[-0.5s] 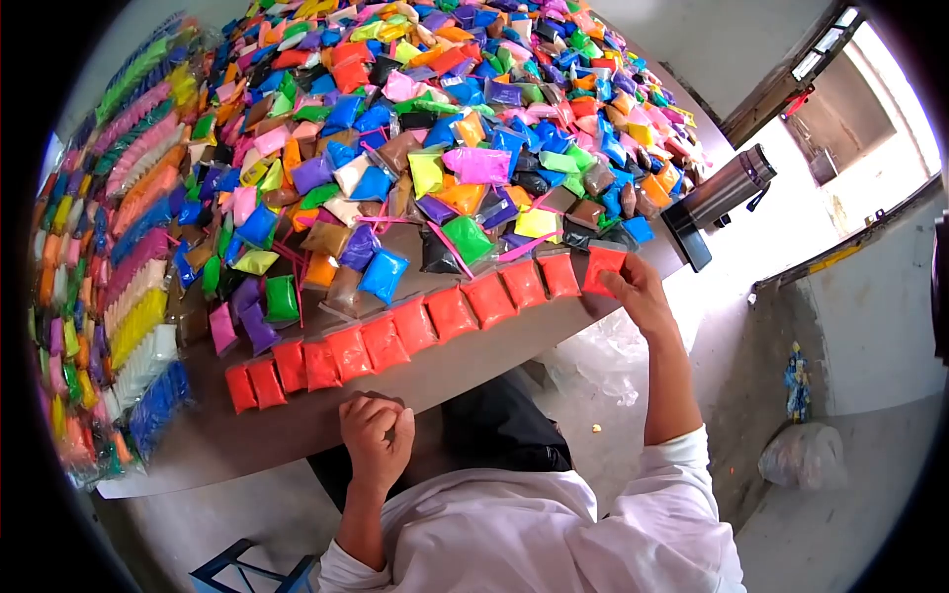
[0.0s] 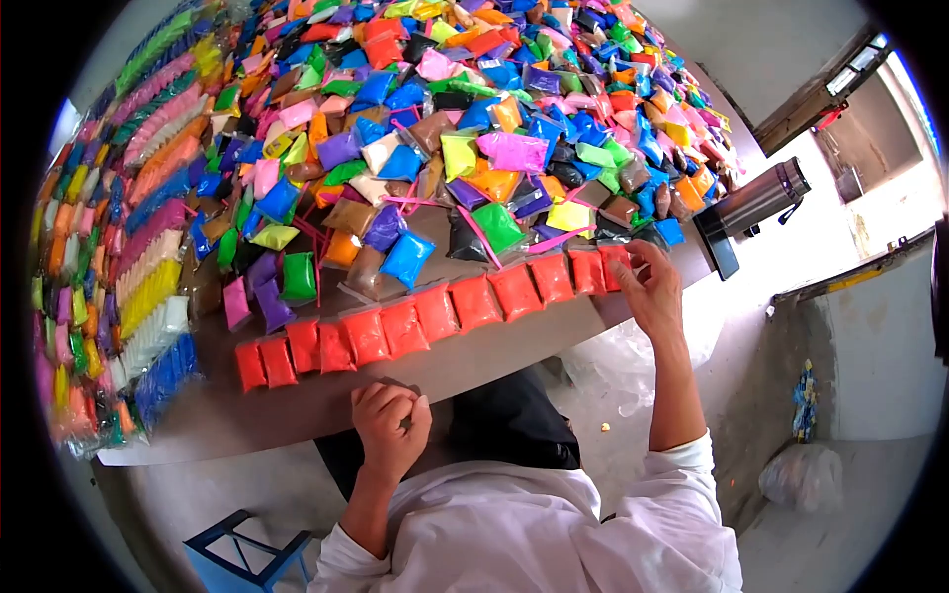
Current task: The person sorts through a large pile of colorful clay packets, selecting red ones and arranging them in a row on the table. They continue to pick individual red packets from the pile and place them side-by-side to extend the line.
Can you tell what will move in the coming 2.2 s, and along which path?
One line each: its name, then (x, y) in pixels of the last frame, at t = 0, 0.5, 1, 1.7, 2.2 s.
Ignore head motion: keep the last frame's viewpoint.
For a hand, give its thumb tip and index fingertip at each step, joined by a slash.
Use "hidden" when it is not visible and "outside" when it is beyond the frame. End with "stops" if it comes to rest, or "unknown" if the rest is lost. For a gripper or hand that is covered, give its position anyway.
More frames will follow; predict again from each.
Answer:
right hand: (613, 268)/(626, 253) (551, 286)/(561, 270) (462, 304)/(472, 290) (372, 342)/(380, 328) (311, 363)/(294, 330)

